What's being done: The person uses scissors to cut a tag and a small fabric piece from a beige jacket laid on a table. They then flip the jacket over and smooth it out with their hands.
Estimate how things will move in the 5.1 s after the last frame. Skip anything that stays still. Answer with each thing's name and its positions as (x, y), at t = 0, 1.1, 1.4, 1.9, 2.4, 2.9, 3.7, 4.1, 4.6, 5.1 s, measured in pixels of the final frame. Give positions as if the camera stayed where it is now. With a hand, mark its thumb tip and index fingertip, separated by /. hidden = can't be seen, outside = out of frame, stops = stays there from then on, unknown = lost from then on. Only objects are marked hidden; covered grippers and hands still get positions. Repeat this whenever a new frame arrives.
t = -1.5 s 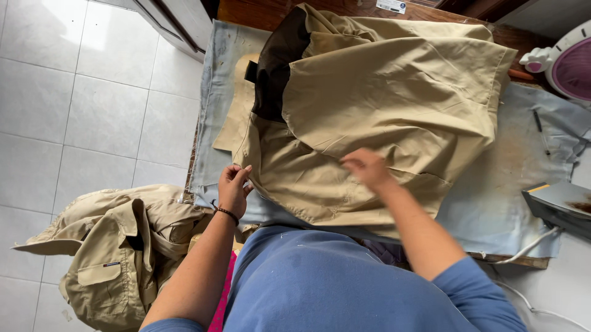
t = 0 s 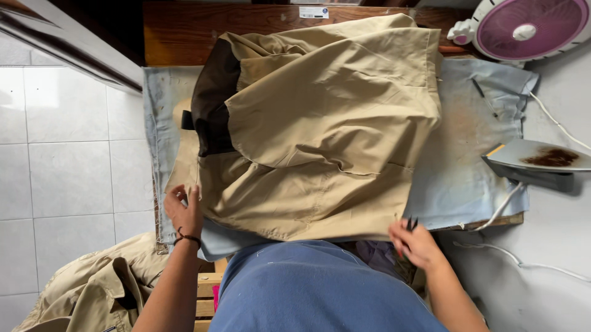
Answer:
beige jacket: (314, 134) (314, 106) (323, 100) (353, 83) (336, 124) (327, 137) (329, 131) (325, 126) (321, 118) (316, 125)
small thread snips: (411, 225) (450, 168) (434, 158) (542, 81) (493, 158) (472, 151) (441, 141) hidden hidden hidden
left hand: (197, 188)/(183, 188) (260, 173)/(256, 162) (287, 148)/(269, 140) (261, 81)/(253, 79) (263, 205)/(246, 220) (259, 241)/(237, 238) (268, 232)/(250, 220) (262, 217)/(248, 221) (252, 198)/(236, 202) (167, 123)/(161, 122)
right hand: (390, 224)/(398, 234) (429, 159)/(436, 156) (413, 153)/(428, 156) (515, 82)/(525, 74) (474, 150)/(476, 158) (447, 184)/(451, 180) (425, 139)/(426, 141) (401, 151)/(412, 142) (406, 87)/(409, 92) (436, 39)/(440, 33)

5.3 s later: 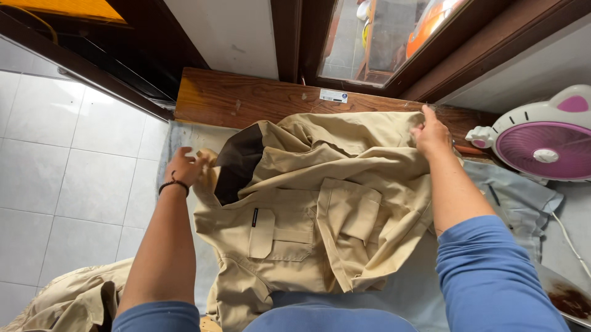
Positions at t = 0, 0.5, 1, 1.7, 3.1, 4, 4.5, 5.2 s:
beige jacket: (314, 203) (312, 203) (311, 202) (317, 204) (325, 218) (302, 182) (317, 188) (313, 191)
left hand: (206, 156)/(190, 152) (224, 166)/(214, 160) (168, 159)/(171, 140) (249, 129)/(237, 113) (296, 133)/(291, 137) (198, 230)/(174, 216) (220, 259)/(214, 257) (162, 261)/(172, 253)
right hand: (415, 129)/(422, 110) (404, 132)/(411, 112) (425, 208)/(418, 204) (400, 182)/(405, 175) (481, 197)/(479, 180) (381, 274)/(369, 253) (453, 290)/(460, 302) (439, 309)/(445, 319)

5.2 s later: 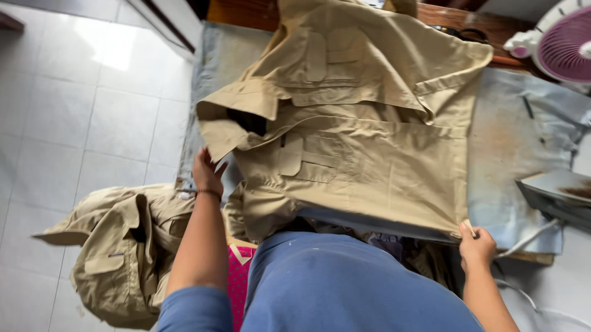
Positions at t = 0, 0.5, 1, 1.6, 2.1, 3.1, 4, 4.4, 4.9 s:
beige jacket: (342, 120) (353, 122) (351, 126) (341, 123) (339, 120) (338, 126) (345, 132) (340, 138) (335, 136)
small thread snips: (473, 231) (472, 229) (463, 239) (324, 138) (370, 143) (456, 151) (423, 141) hidden hidden
left hand: (204, 148)/(212, 146) (226, 135)/(238, 116) (201, 109)/(203, 111) (221, 119)/(213, 108) (211, 96)/(209, 77) (196, 94)/(215, 85) (264, 83)/(259, 82) (248, 43)/(244, 36) (268, 30)/(262, 25)
right hand: (463, 225)/(467, 235) (456, 223)/(469, 227) (467, 234)/(465, 228) (328, 140)/(320, 129) (410, 122)/(420, 105) (459, 148)/(457, 142) (422, 145)/(424, 131) (435, 135)/(432, 132) (449, 71)/(446, 66)

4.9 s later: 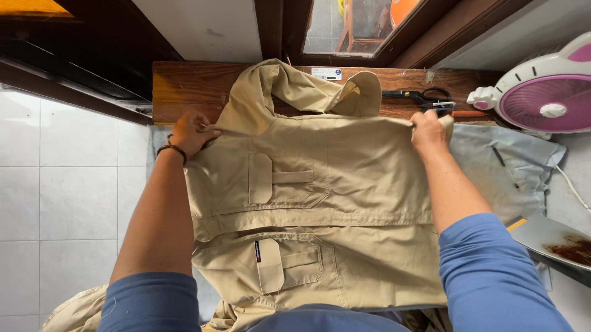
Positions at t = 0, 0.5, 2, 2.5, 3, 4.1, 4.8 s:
small thread snips: hidden hidden hidden hidden hidden (382, 193) (430, 248)
left hand: (219, 132)/(210, 125) (223, 109)/(216, 110) (181, 99)/(179, 96) (199, 211)/(191, 197) (222, 232)/(219, 228) (198, 223)/(183, 192) (252, 267)/(245, 254)
right hand: (415, 128)/(411, 124) (397, 152)/(404, 148) (407, 148)/(409, 150) (437, 187)/(436, 182) (353, 215)/(351, 214) (380, 194)/(378, 192) (428, 223)/(436, 217)

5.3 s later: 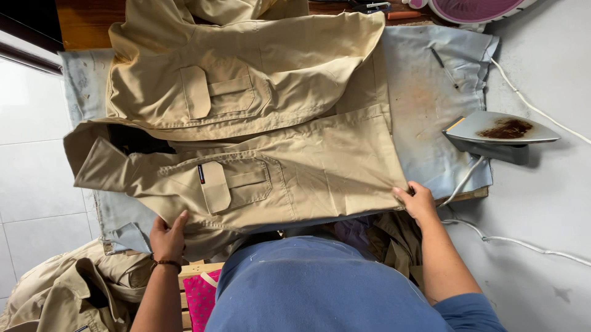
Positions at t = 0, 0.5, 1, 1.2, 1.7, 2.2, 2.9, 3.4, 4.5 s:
beige jacket: (259, 129) (262, 136) (267, 139) (265, 145) stops
small thread snips: (411, 191) (414, 205) (397, 150) (400, 157) hidden hidden hidden hidden hidden
left hand: (187, 213)/(175, 216) (189, 218)/(171, 226) (180, 223)/(165, 230) (180, 226)/(167, 237) (174, 231)/(136, 231) (149, 146)/(131, 155) (136, 153)/(131, 158) (207, 177)/(201, 167) (232, 170)/(225, 158)
right hand: (394, 191)/(402, 191) (398, 202)/(406, 206) (387, 151)/(395, 154) (391, 156)/(397, 160) (389, 120)/(395, 120) (360, 81)/(360, 79) (383, 115)/(388, 115) (337, 138)/(338, 137) (415, 214)/(422, 219)

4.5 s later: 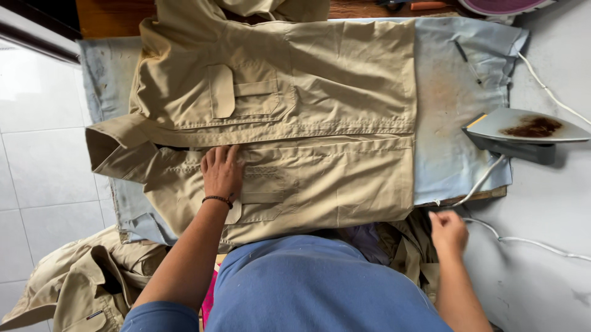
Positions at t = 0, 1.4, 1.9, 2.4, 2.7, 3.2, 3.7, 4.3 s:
beige jacket: (277, 134) (280, 138) (281, 137) (276, 145) (266, 162) (261, 159) (267, 145) (261, 151)
small thread snips: hidden (425, 210) (407, 243) (412, 251) (426, 251) (436, 242) (432, 233) (428, 240)
left hand: (244, 162)/(238, 150) (216, 196)/(207, 181) (179, 246)/(159, 239) (197, 244)/(194, 242) (181, 245)/(176, 251) (188, 251)/(171, 237) (198, 247)/(199, 242) (175, 299)/(170, 302)
right hand: (428, 210)/(435, 215) (413, 203)/(420, 200) (398, 221)/(406, 218) (402, 224)/(414, 221) (431, 219)/(440, 221) (439, 210)/(445, 207) (433, 204)/(438, 201) (425, 212)/(424, 209)

